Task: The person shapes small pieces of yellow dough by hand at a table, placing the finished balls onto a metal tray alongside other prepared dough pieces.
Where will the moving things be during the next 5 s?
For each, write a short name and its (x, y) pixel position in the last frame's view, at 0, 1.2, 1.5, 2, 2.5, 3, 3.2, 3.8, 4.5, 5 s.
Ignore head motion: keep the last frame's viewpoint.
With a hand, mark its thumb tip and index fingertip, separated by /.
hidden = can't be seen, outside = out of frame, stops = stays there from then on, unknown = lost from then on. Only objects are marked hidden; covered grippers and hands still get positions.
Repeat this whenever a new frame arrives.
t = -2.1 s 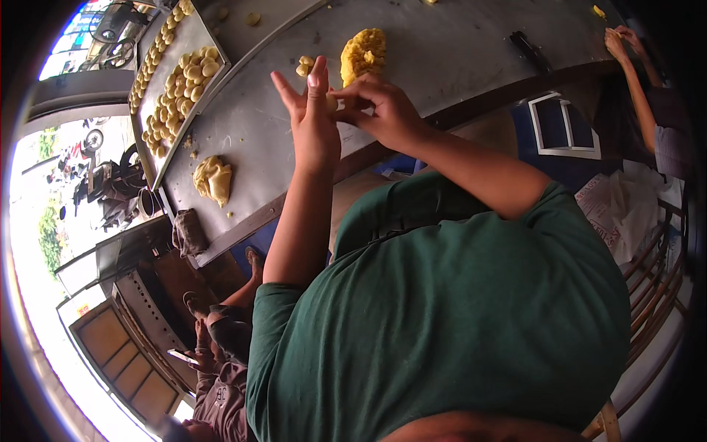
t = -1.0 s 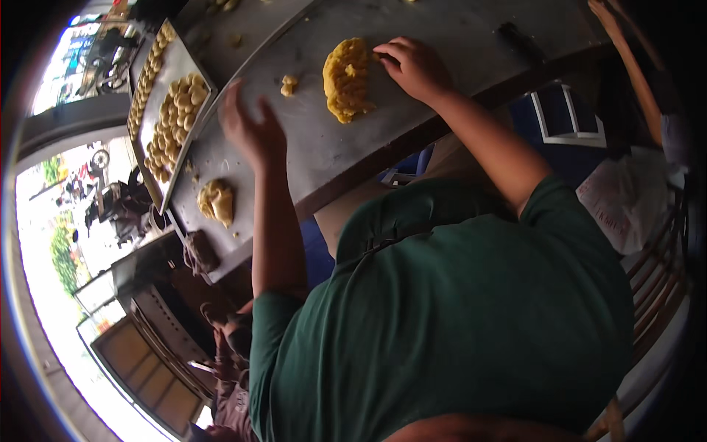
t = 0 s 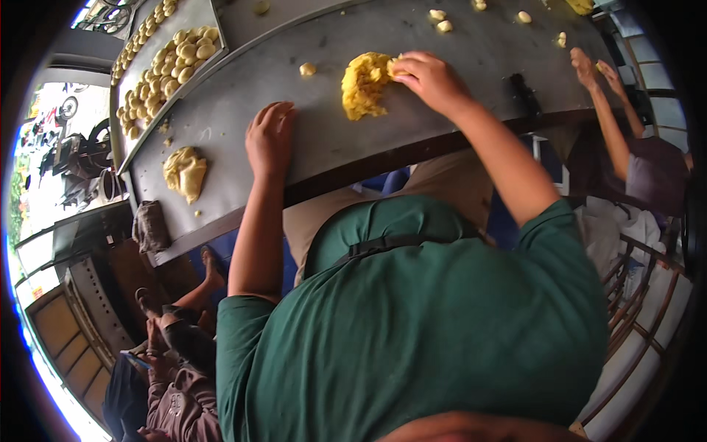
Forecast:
small pale dough piece: hidden (283, 111) (276, 122) (266, 128) (256, 134) (266, 130) (267, 128) (323, 134) (335, 121) (338, 118)
pinch of yellow filling: (392, 69) (416, 89) (419, 91) (423, 93) (427, 96) (424, 75) (422, 78) hidden hidden hidden
left hand: (291, 111)/(285, 106) (284, 111)/(277, 100) (277, 123)/(271, 122) (292, 61)/(285, 74) (285, 74)/(282, 79) (257, 128)/(247, 119) (255, 120)/(255, 121) (342, 139)/(332, 133) (363, 133)/(344, 115) (356, 137)/(339, 114)
right hand: (398, 76)/(392, 66) (417, 96)/(416, 85) (419, 80)/(410, 64) (435, 99)/(426, 85) (422, 104)/(419, 82) (422, 83)/(420, 62) (424, 85)/(423, 68) (347, 142)/(333, 126) (355, 129)/(343, 118) (349, 132)/(341, 123)

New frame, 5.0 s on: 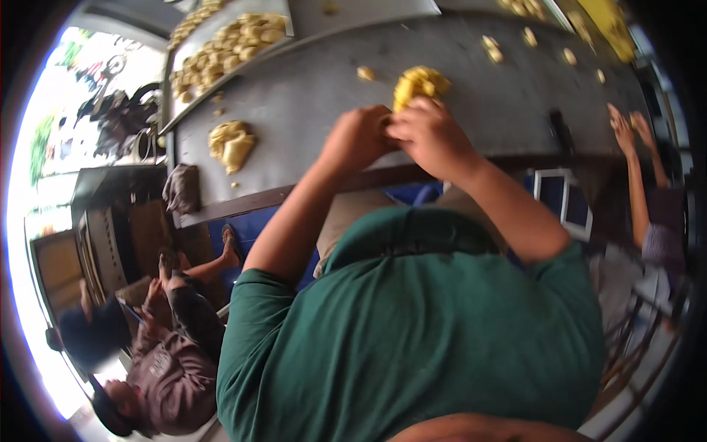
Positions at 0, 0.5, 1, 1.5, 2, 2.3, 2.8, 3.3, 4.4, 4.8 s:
small pale dough piece: (390, 121) (391, 118) (386, 105) (384, 93) (383, 113) (364, 126) (336, 145) hidden hidden hidden
small pale dough piece: (366, 73) (366, 73) (366, 73) (366, 73) (366, 73) (366, 73) (366, 73) (366, 73) (352, 104) (347, 115)
left hand: (401, 143)/(389, 120) (402, 127)/(397, 110) (404, 93)/(391, 56) (381, 69)/(352, 42) (377, 84)/(360, 70) (341, 121)/(332, 89) (336, 121)/(333, 110) (362, 72)/(359, 54) (357, 110)/(351, 101) (357, 112)/(350, 103)
right hand: (396, 137)/(390, 127) (394, 121)/(400, 76) (408, 99)/(387, 99) (401, 100)/(391, 94) (389, 126)/(394, 113) (432, 101)/(438, 89) (441, 98)/(446, 93) (438, 97)/(442, 92) (437, 94)/(435, 90) (438, 111)/(434, 100)

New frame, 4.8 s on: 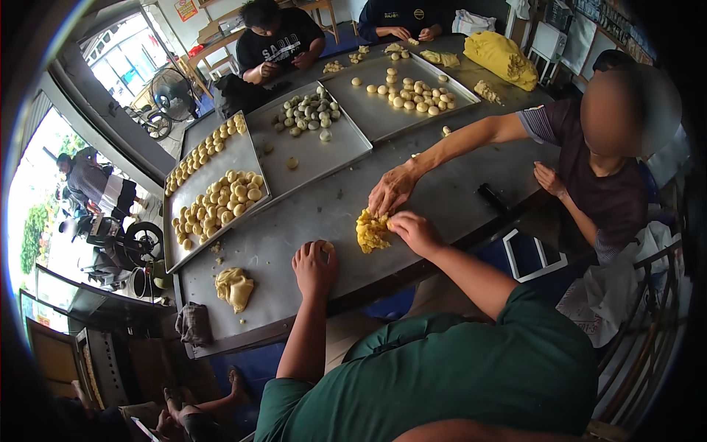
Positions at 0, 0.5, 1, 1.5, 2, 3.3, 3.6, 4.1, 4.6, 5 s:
right hand: (393, 230)/(388, 222) (396, 233)/(388, 223) (389, 228)/(379, 216) (402, 243)/(395, 229) (380, 214)/(375, 209) (391, 235)/(382, 225) (407, 229)/(401, 222) (389, 217)/(388, 215) (378, 220)/(372, 215) (395, 237)/(390, 228)

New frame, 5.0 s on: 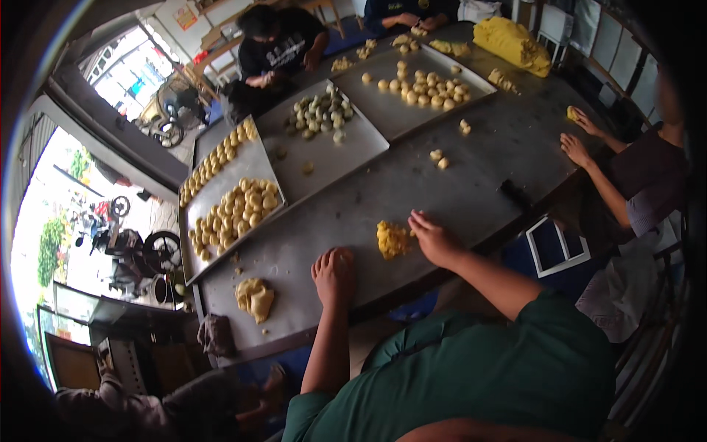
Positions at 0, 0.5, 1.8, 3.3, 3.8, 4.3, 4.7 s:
small pale dough piece: hidden hidden (327, 283) (359, 268) (378, 294) (370, 266) (363, 264)
pinch of yellow filling: (413, 232) hidden (429, 206) (405, 236) hidden hidden hidden
left hand: (347, 258)/(342, 253) (345, 257)/(339, 250) (328, 235)/(323, 239) (333, 273)/(350, 266) (396, 298)/(384, 283) (389, 278)/(378, 260) (385, 276)/(369, 258)
right hand: (415, 240)/(409, 231) (424, 242)/(410, 233) (425, 213)/(423, 197) (413, 239)/(410, 225) (390, 291)/(380, 285) (382, 273)/(375, 271) (375, 273)/(367, 266)

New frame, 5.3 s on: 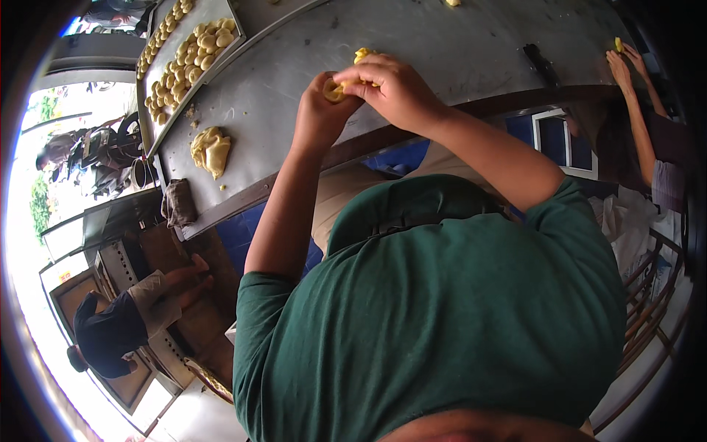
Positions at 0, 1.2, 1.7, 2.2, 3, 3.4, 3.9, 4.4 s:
small pale dough piece: (334, 91) (332, 82) (316, 109) (302, 133) hidden hidden hidden hidden
small pale dough piece: (453, 2) (453, 2) (453, 2) (453, 2) (367, 37) (313, 71) hidden hidden
small pale dough piece: outside outside outside outside outside (379, 19) (297, 68) (297, 68)
pinch of yellow filling: hidden hidden (433, 43) (413, 48) hidden hidden hidden hidden
left hand: (366, 97)/(347, 79) (327, 66)/(297, 41) (315, 107)/(305, 82) (309, 128)/(302, 106) (329, 110)/(325, 95) (325, 93)/(308, 73) (309, 86)/(301, 74) (315, 100)/(304, 90)
right hand: (349, 94)/(338, 72) (345, 89)/(343, 77) (422, 47)/(424, 32) (410, 54)/(408, 40) (434, 9)/(435, 2) (331, 70)/(321, 59) (406, 90)/(398, 85) (395, 87)/(382, 80)

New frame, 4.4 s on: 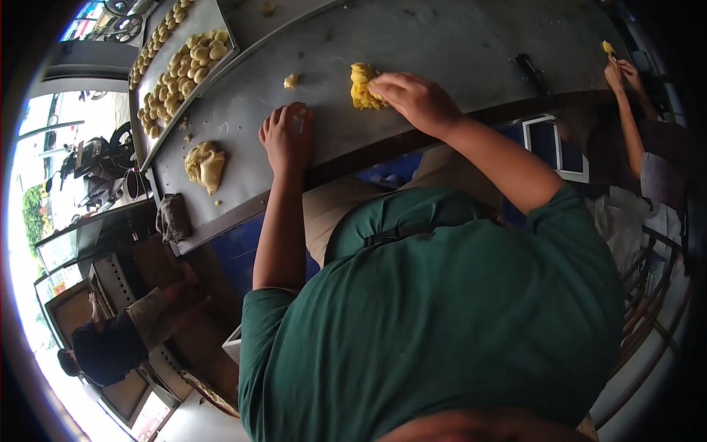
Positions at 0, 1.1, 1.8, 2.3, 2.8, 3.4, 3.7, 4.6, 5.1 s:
small pale dough piece: hidden hidden hidden hidden (297, 121) hidden hidden (351, 96) (348, 106)
pinch of yellow filling: hidden (403, 95) hidden hidden hidden (406, 68) (411, 67) (359, 95) hidden
left hand: (308, 114)/(298, 103) (307, 117)/(299, 108) (312, 111)/(306, 104) (316, 110)/(310, 103) (302, 128)/(302, 124) (306, 70)/(298, 75) (299, 87)/(297, 85) (306, 100)/(335, 88) (368, 144)/(359, 126)
right hand: (389, 101)/(376, 94) (409, 103)/(400, 91) (413, 96)/(407, 86) (414, 93)/(406, 78) (411, 87)/(398, 75) (403, 78)/(398, 55) (404, 78)/(407, 58) (366, 103)/(361, 85) (364, 144)/(353, 136)

